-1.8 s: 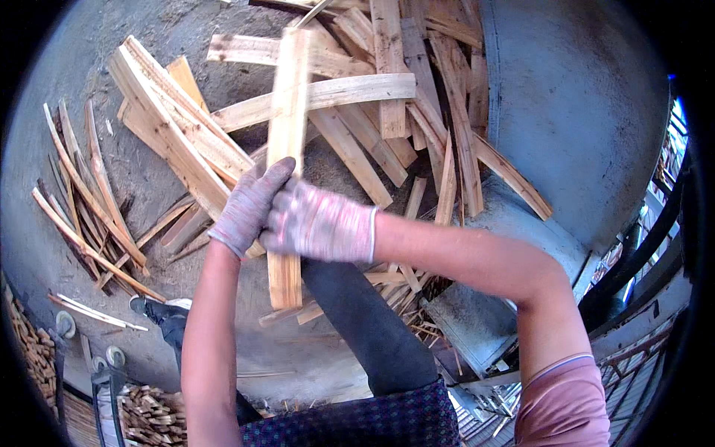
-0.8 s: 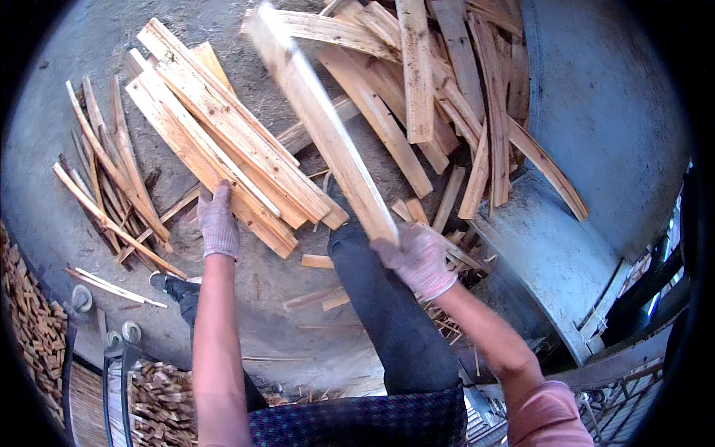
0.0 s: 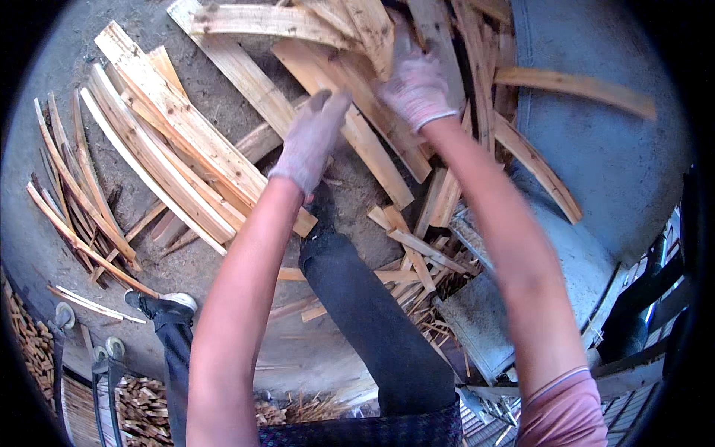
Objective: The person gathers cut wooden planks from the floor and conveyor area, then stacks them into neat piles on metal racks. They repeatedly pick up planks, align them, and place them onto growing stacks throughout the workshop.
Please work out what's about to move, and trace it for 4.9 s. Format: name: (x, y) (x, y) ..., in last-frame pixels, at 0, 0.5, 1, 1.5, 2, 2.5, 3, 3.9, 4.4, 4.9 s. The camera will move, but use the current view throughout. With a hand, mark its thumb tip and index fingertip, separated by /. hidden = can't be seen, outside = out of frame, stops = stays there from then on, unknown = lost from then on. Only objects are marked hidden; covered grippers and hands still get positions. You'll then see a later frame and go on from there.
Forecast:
bundle of wooden planks: (184, 140) (184, 140) (184, 140) (184, 140) (184, 140) (184, 140) (184, 140) (215, 131) (209, 127) (218, 142)
speckled wooden plank: (274, 22) (284, 35) (174, 125) (212, 79) (212, 79) (212, 79) hidden hidden hidden hidden
rough knotty wooden plank: (371, 28) (355, 32) (279, 81) (206, 150) (175, 113) stops
bunch of narrow planks: (478, 67) (478, 67) (478, 67) (446, 113) (431, 124) (419, 136) (252, 101) (262, 108) hidden hidden
thin wooden strip: hidden hidden (432, 105) (436, 116) (417, 100) (182, 216) (56, 250) (78, 219) hidden hidden
bunch of wide planks: (357, 117) (357, 117) (357, 117) (357, 117) (357, 117) (357, 117) (357, 117) (326, 113) (285, 136) (285, 147)
left hand: (346, 99)/(332, 95) (326, 56)/(325, 57) (181, 129)/(187, 122) (196, 93)/(144, 74) (411, 143)/(384, 133) (272, 249)/(278, 243) (101, 257)/(92, 251) (159, 149)/(175, 150) (168, 154)/(184, 150) (213, 158)/(158, 164)
right hand: (380, 74)/(395, 23) (377, 45)/(379, 24) (275, 157)/(293, 106) (418, 140)/(449, 145) (418, 139)/(389, 148) (378, 198)/(377, 204) (299, 173)/(323, 157) (351, 121)/(359, 127) (298, 148)/(328, 109) (318, 123)/(339, 137)

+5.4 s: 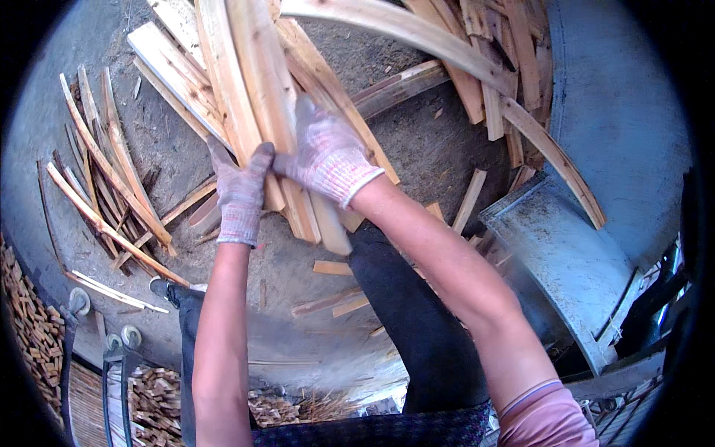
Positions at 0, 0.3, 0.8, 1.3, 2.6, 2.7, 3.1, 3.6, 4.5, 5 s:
bundle of wooden planks: (274, 106) (276, 111) (284, 113) (281, 131) (131, 313) (123, 345) hidden hidden hidden hidden
long pale wooden plank: (402, 28) (404, 34) (339, 102) (318, 131) hidden hidden hidden hidden hidden hidden
left hand: (271, 145)/(213, 141) (282, 135)/(212, 144) (227, 132)/(206, 139) (229, 150)/(243, 139) outside/(168, 401) outside/(188, 425) unknown
right hand: (275, 155)/(307, 111) (410, 54)/(429, 23) (342, 52)/(343, 63) (287, 75)/(300, 85) (111, 379)/(151, 329) outside/(137, 396) unknown

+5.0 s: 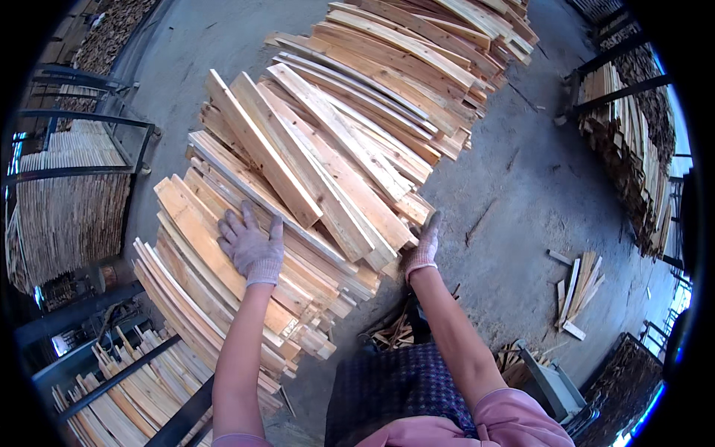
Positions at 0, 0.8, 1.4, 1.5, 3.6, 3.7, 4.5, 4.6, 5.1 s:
bundle of wooden planks: (313, 173) (290, 171) (300, 177) (300, 177) hidden hidden hidden hidden hidden
smooth light wooden plank: hidden hidden hidden hidden (483, 385) (483, 385) (465, 393) (467, 388) (473, 365)
bark-edged wooden plank: hidden hidden hidden hidden (484, 420) (484, 418) (472, 412) (474, 396) (475, 364)
left hand: (275, 220)/(239, 204) (278, 218)/(241, 205) (280, 222)/(244, 207) (280, 220)/(244, 207) (444, 391)/(457, 381) (448, 386)/(462, 376) (448, 405)/(446, 398) (454, 399)/(452, 392) (473, 377)/(474, 367)
right hand: (439, 215)/(412, 221) (328, 189)/(319, 145) (395, 194)/(411, 176) (385, 193)/(401, 175) (478, 425)/(489, 421) (480, 424)/(491, 420) (471, 415)/(472, 416) (475, 401)/(477, 400) (493, 377)/(504, 375)

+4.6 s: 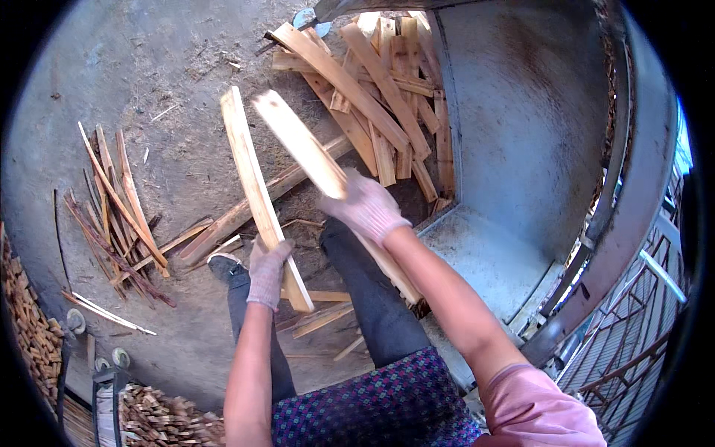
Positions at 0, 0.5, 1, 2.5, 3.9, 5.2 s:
smooth light wooden plank: (259, 201) (253, 146) (253, 146) hidden hidden hidden
bark-edged wooden plank: (337, 190) (282, 137) stops
pair of wooden planks: (341, 84) (348, 80) (326, 138) (242, 160) (252, 170) (250, 164)
thin pale wooden strip: hidden hidden hidden (199, 201) (166, 220) (166, 220)
tan wooden planks: (389, 89) (389, 89) (389, 89) hidden (360, 114) (272, 140)
knotty wooden planks: hidden hidden hidden hidden (401, 85) (418, 112)
left hand: (290, 242)/(280, 232) (302, 160)/(274, 144) (330, 171)/(332, 176) (210, 193)/(210, 187) (253, 168)/(234, 173) (351, 164)/(330, 135)
right hand: (324, 204)/(350, 190) (357, 119)/(377, 96) (335, 155)/(345, 149) (252, 53)/(253, 49) (347, 95)/(378, 83) (414, 134)/(426, 138)

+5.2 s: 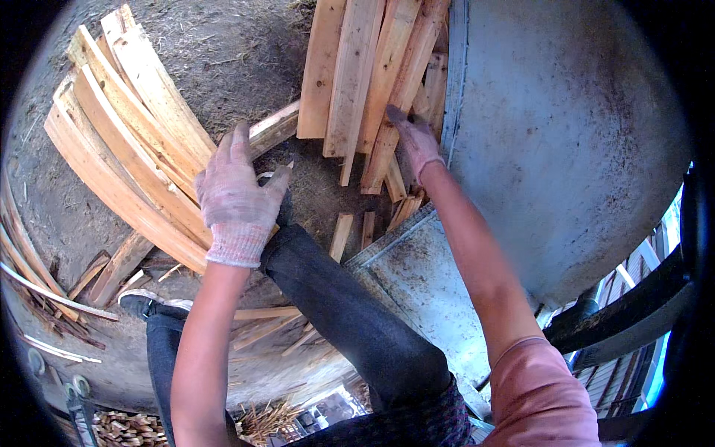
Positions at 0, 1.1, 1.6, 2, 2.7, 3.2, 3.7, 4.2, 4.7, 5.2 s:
bundle of wooden planks: (140, 140) (140, 140) (140, 140) (140, 140) (140, 140) (140, 140) (140, 140) (140, 140) (154, 183) (135, 202)
knotty wooden planks: (400, 78) (129, 144) (126, 124) (126, 124) (126, 124) (126, 124) (126, 124) hidden hidden hidden
narrow wooden stick: (360, 101) (360, 101) (342, 89) (131, 225) (47, 245) stops
pair of wide wooden planks: (335, 67) (335, 67) (335, 67) (335, 67) (298, 61) (169, 198) (144, 215) (123, 223) (133, 210) (99, 246)
short wooden plank: hidden (382, 153) (382, 153) (382, 153) (382, 153) (382, 153) (362, 135) (375, 188) hidden hidden
left hand: (277, 172)/(239, 122) (139, 208)/(140, 214) (212, 200)/(166, 167) (122, 189)/(135, 174) (306, 104)/(263, 93) (249, 277)/(206, 265) (183, 259)/(158, 251) (140, 235)/(121, 232) (103, 212)/(131, 179) (92, 230)/(118, 197)
right hand: (389, 112)/(404, 115) (163, 205)/(190, 158) (329, 91)/(348, 85) (268, 159)/(287, 119) (301, 40)/(301, 49) (198, 241)/(214, 192) (360, 158)/(378, 148) (354, 229)/(370, 208) (181, 95)/(203, 108) (138, 171)/(163, 168)

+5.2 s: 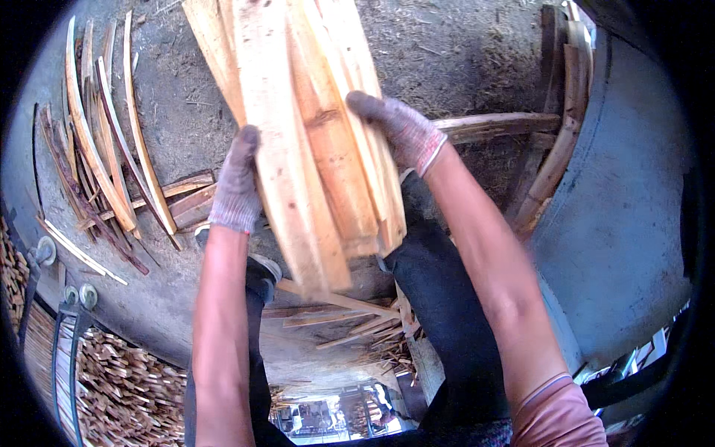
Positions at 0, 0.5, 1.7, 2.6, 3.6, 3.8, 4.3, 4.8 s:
bundle of wooden planks: (313, 129) outside hidden hidden hidden hidden hidden hidden
pair of wide wooden planks: (279, 145) outside hidden hidden hidden hidden hidden hidden
left hand: (241, 131)/(267, 119) (132, 412)/(168, 347) unknown
right hand: (346, 99)/(340, 114) outside/(269, 374) unknown

